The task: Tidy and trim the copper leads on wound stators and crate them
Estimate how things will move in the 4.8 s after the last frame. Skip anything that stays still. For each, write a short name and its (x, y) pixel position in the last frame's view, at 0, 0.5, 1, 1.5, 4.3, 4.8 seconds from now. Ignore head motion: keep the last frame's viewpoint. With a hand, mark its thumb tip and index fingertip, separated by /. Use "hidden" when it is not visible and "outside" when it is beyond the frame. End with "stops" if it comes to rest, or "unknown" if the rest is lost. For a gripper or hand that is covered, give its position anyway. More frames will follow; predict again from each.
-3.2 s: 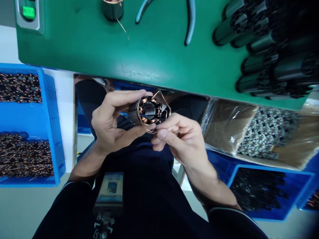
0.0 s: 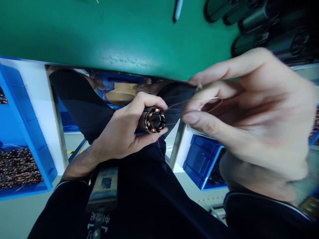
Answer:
copper-wound stator with black body: (154, 119) (150, 125) (164, 126) (156, 122) (151, 124) (147, 127)
left hand: (171, 136)/(168, 111) (170, 134)/(162, 110) (172, 128)/(174, 117) (171, 132)/(169, 111) (163, 136)/(163, 117) (165, 137)/(161, 117)
right hand: (177, 124)/(196, 78) (229, 95)/(201, 85) (181, 125)/(163, 86) (176, 129)/(183, 127) (176, 150)/(182, 123) (196, 141)/(168, 122)

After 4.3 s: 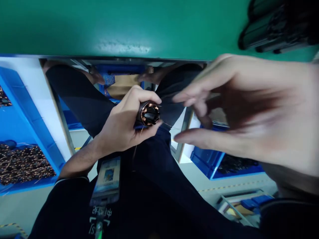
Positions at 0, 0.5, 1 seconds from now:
left hand: (163, 126)/(162, 105) (165, 127)/(159, 105) (171, 128)/(162, 105)

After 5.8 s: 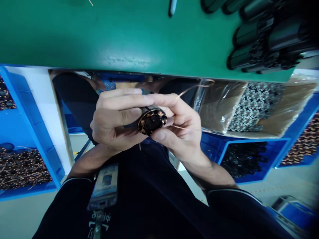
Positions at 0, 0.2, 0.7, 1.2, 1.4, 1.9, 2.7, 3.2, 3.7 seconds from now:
copper-wound stator with black body: (152, 121) (149, 120) (156, 122) (154, 123) (143, 120) (145, 121) (162, 104) (186, 93) (160, 100)
left hand: (162, 135)/(146, 109) (169, 151)/(140, 112) (173, 139)/(152, 111) (163, 128)/(162, 115) (161, 128)/(148, 110) (173, 127)/(158, 108) (163, 117)/(147, 91) (109, 81)/(107, 75) (147, 106)/(146, 102)
right hand: (153, 135)/(146, 106) (153, 141)/(152, 104) (197, 106)/(203, 102) (170, 114)/(165, 118) (161, 124)/(152, 129) (168, 126)/(160, 124) (157, 113)/(154, 87) (178, 106)/(172, 77) (150, 123)/(160, 81)

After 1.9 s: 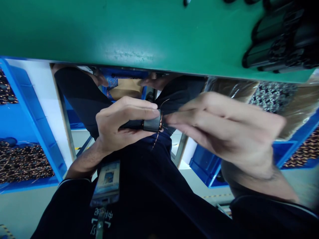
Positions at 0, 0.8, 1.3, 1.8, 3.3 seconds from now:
copper-wound stator with black body: (152, 121) (171, 103) (199, 93) (170, 100) (171, 114)
left hand: (183, 129)/(167, 108) (171, 118)/(155, 89) (116, 78)/(112, 70) (156, 105)/(153, 101) (173, 123)/(164, 137)
right hand: (175, 127)/(168, 124) (166, 113)/(163, 85) (190, 107)/(184, 74) (158, 124)/(171, 79) (202, 87)/(183, 85)

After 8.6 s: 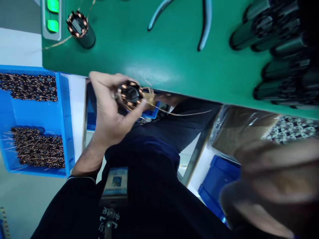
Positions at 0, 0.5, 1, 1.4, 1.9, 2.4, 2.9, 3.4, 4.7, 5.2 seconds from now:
copper-wound stator with black body: (129, 94) (155, 119) (163, 122) (157, 125) (157, 123) (162, 125) (163, 126) (172, 124) (166, 131) (164, 133)
left hand: (145, 104)/(125, 79) (165, 133)/(168, 105) (166, 132)/(178, 113) (168, 131)/(166, 115) (174, 134)/(166, 112) (174, 128)/(175, 118) (183, 141)/(177, 121) (154, 127)/(150, 163) (171, 141)/(176, 133) (167, 148)/(173, 125)
right hand: (250, 201)/(245, 198) (199, 126)/(198, 128) (187, 112)/(185, 111) (181, 147)/(198, 94) (220, 116)/(200, 107) (185, 123)/(186, 83) (176, 144)/(189, 130) (187, 131)/(200, 136) unknown

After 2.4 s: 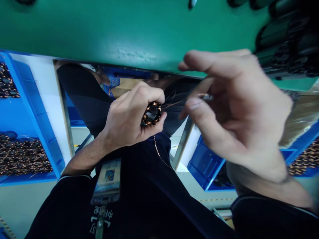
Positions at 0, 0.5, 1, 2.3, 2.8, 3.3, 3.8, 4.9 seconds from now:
copper-wound stator with black body: (152, 114) (152, 115) (162, 111) (157, 120) (154, 123) (155, 115) (162, 121) (163, 116)
left hand: (164, 115)/(165, 104) (176, 131)/(168, 108) (142, 117)/(142, 155) (163, 130)/(167, 121) (159, 138)/(164, 112) (159, 130)/(173, 108) (177, 133)/(174, 116) (181, 130)/(175, 105)
right hand: (176, 109)/(177, 55) (168, 135)/(183, 117) (179, 118)/(194, 123) unknown

